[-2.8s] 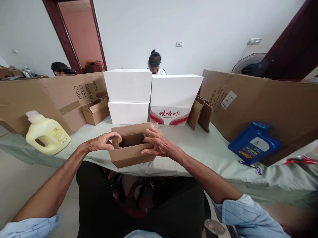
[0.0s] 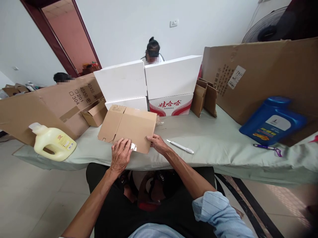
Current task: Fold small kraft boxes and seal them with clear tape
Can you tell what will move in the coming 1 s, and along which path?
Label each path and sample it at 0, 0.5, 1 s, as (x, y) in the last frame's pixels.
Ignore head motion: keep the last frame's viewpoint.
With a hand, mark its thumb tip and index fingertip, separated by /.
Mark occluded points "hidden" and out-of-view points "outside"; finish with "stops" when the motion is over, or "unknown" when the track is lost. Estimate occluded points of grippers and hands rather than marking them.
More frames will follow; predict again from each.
left hand: (131, 149)/(132, 140) (129, 143)/(131, 143) (127, 141)/(129, 141)

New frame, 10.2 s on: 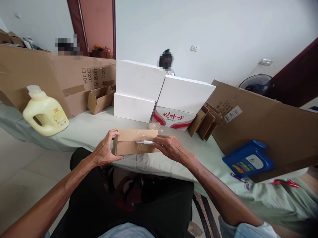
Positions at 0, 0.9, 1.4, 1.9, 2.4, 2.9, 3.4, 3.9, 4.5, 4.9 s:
white utility knife: (146, 142) (146, 139) (161, 133) (170, 150) hidden hidden hidden hidden hidden hidden
left hand: (121, 156)/(120, 135) (122, 155)/(121, 134) (122, 155)/(123, 135) (122, 156)/(119, 132) (120, 157)/(122, 142) (118, 158)/(125, 142) (114, 157)/(121, 136) (119, 146)/(121, 133) (127, 130)/(132, 128) (114, 139)/(124, 137)
right hand: (153, 142)/(152, 144) (151, 138)/(157, 143) (162, 135)/(164, 138) (171, 147)/(173, 152) (158, 139)/(155, 135) (142, 134)/(142, 136) (145, 146)/(147, 141) (145, 144)/(147, 141) (147, 142)/(150, 145) (144, 149)/(150, 152)

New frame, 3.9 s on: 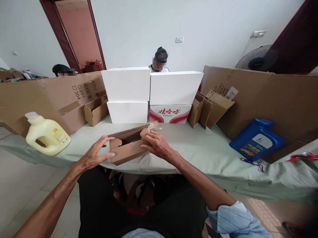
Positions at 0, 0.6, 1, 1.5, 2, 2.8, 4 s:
small kraft box: (129, 144) (130, 142) (128, 145) (129, 144) (130, 142) (132, 132) (127, 139)
left hand: (114, 152)/(115, 139) (120, 136)/(126, 132) (109, 147)/(120, 142) (107, 153)/(112, 136) (114, 153)/(108, 134) (120, 127)/(106, 117) (117, 134)/(101, 118)
right hand: (140, 145)/(142, 142) (141, 144)/(144, 146) (139, 150)/(145, 153) (138, 147)/(146, 149) (146, 140)/(149, 137) (148, 127)/(147, 127) (146, 150)/(149, 153)

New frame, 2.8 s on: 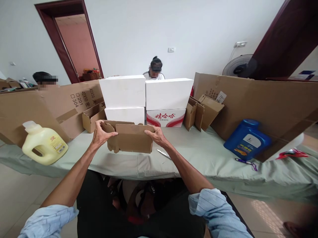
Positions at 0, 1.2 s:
small kraft box: (129, 137) (124, 144)
left hand: (117, 133)/(104, 123) (114, 139)/(99, 125)
right hand: (144, 131)/(143, 131) (144, 154)/(147, 158)

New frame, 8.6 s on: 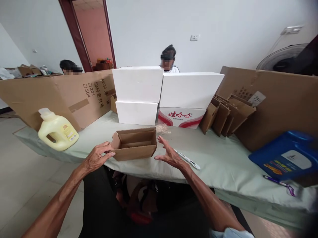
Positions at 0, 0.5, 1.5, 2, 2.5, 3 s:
small kraft box: (134, 143) (136, 147) (143, 146) (142, 149) (136, 152) (131, 154)
left hand: (114, 152)/(112, 156) (114, 153)/(119, 147) (118, 159)/(128, 147) (124, 147)/(125, 145) (126, 138)/(125, 140) (118, 159)/(124, 140)
right hand: (155, 157)/(158, 135) (149, 159)/(153, 134) (157, 140)/(151, 142) (162, 137)/(154, 148) (142, 150)/(142, 140) (138, 144)/(139, 143)

